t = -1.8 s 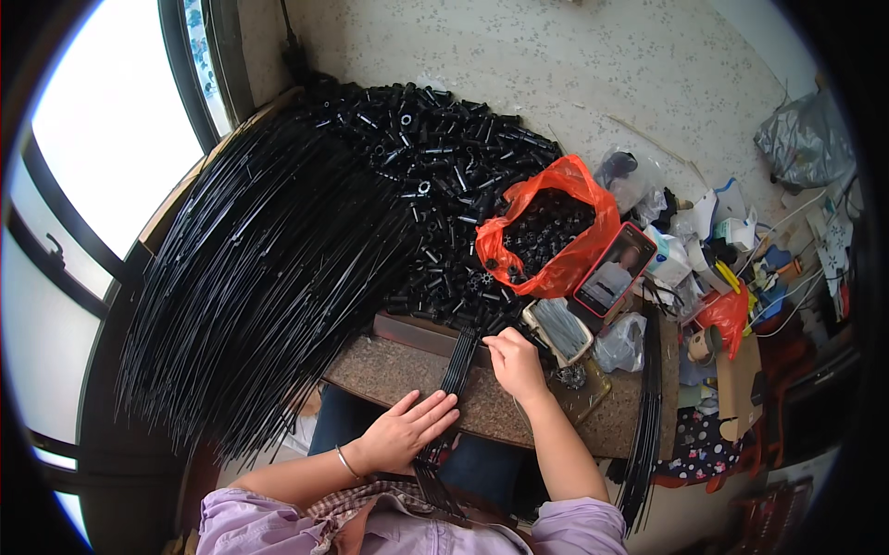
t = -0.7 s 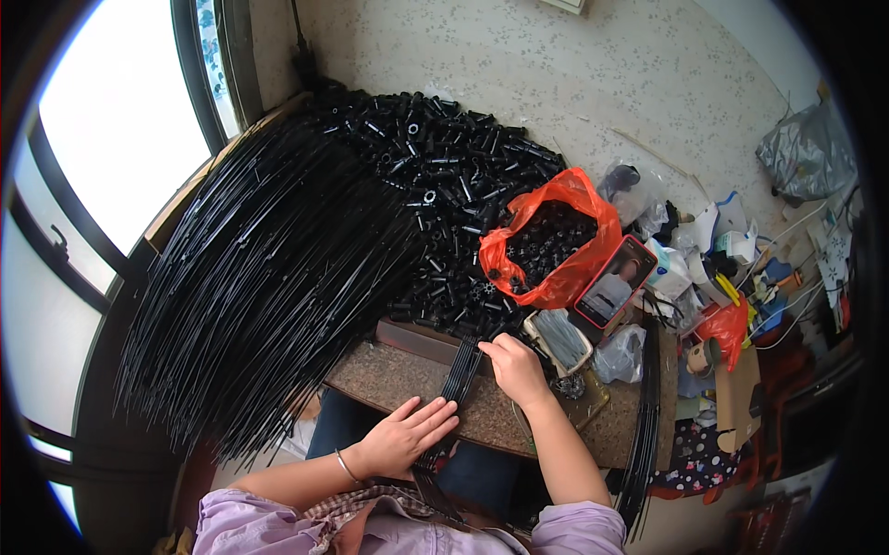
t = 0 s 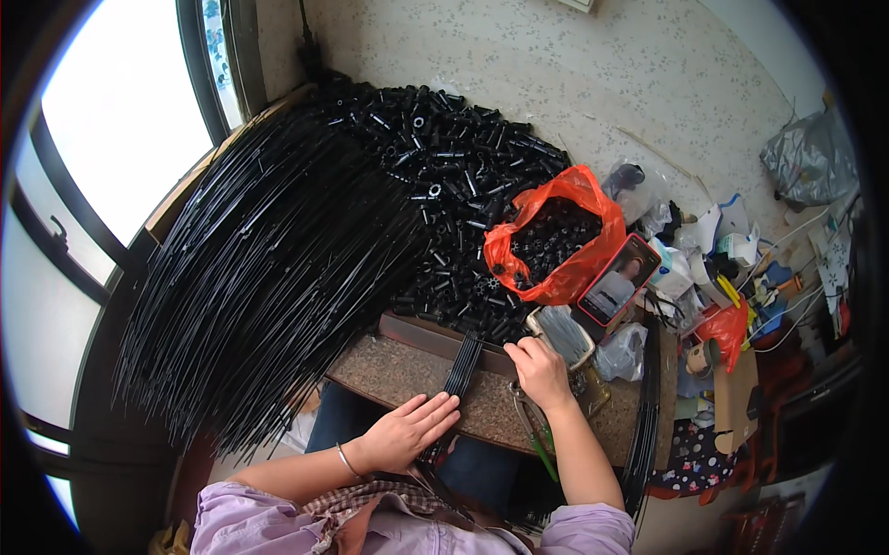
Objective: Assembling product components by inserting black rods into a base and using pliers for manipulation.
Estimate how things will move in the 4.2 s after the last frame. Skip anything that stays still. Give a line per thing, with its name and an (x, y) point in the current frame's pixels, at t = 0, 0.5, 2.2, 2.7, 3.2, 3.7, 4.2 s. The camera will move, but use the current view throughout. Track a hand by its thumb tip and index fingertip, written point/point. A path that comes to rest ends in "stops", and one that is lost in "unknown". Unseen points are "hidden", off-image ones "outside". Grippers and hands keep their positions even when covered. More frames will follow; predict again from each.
right hand: (517, 356)/(511, 349) (510, 357)/(505, 351) (545, 332)/(551, 329) (482, 339)/(479, 332) (490, 322)/(497, 319) (478, 344)/(480, 342) (475, 340)/(481, 338)

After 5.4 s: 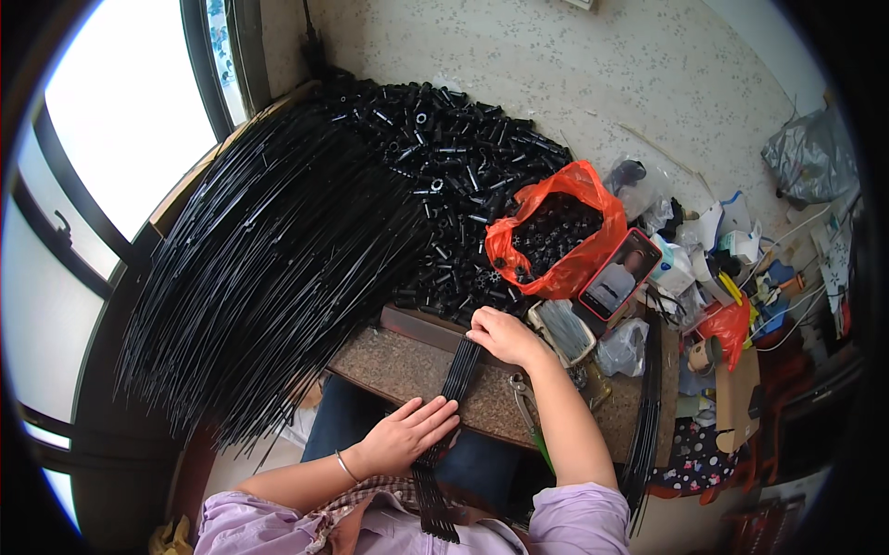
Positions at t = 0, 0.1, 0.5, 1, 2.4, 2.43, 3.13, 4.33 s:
right hand: (468, 336)/(478, 328) (472, 329)/(487, 320) (553, 334)/(558, 334) (566, 335)/(570, 333) (503, 346)/(497, 343) (503, 346)/(497, 342) (499, 341)/(496, 338) (488, 339)/(484, 333)

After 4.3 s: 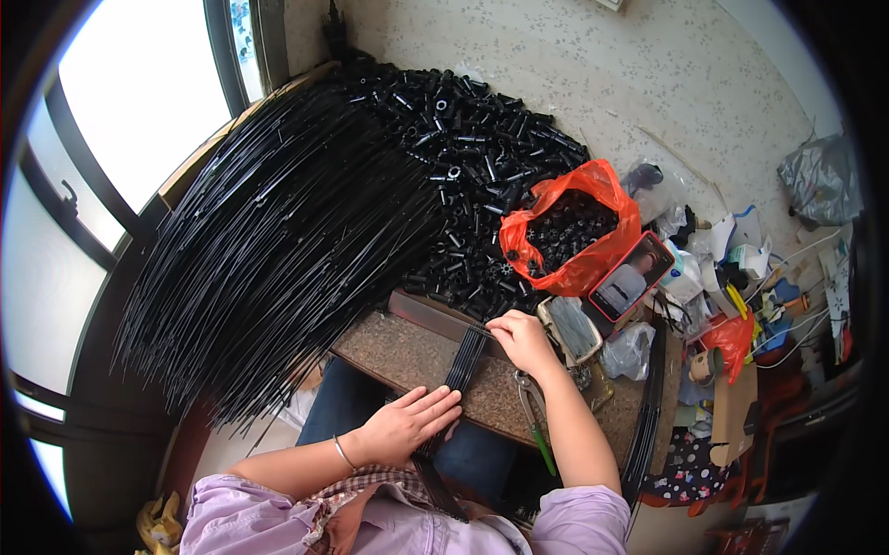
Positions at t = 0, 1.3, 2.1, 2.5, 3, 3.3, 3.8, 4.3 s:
bundle of black rods: (446, 407) (469, 396) (433, 459) (452, 437) (441, 458) (429, 466) (429, 477) (417, 481)
black plastic tube base: hidden hidden hidden hidden (501, 188) (471, 251) (421, 356) (411, 357)
black plastic flanged sleeve: hidden hidden hidden hidden hidden hidden (412, 358) (387, 352)
left hand: (420, 447)/(458, 407) (438, 384)/(471, 393) (450, 446)/(503, 407) (446, 173)/(444, 172) (487, 202)/(491, 192) (410, 275)/(409, 279) (430, 359)/(428, 351) (420, 368)/(419, 360)
right hand: (496, 330)/(492, 324) (602, 380)/(581, 358) (473, 398)/(462, 389) (476, 394)/(470, 389) (467, 406)/(460, 399) (460, 411)/(460, 402) (477, 418)/(476, 412) (462, 415)/(459, 411)

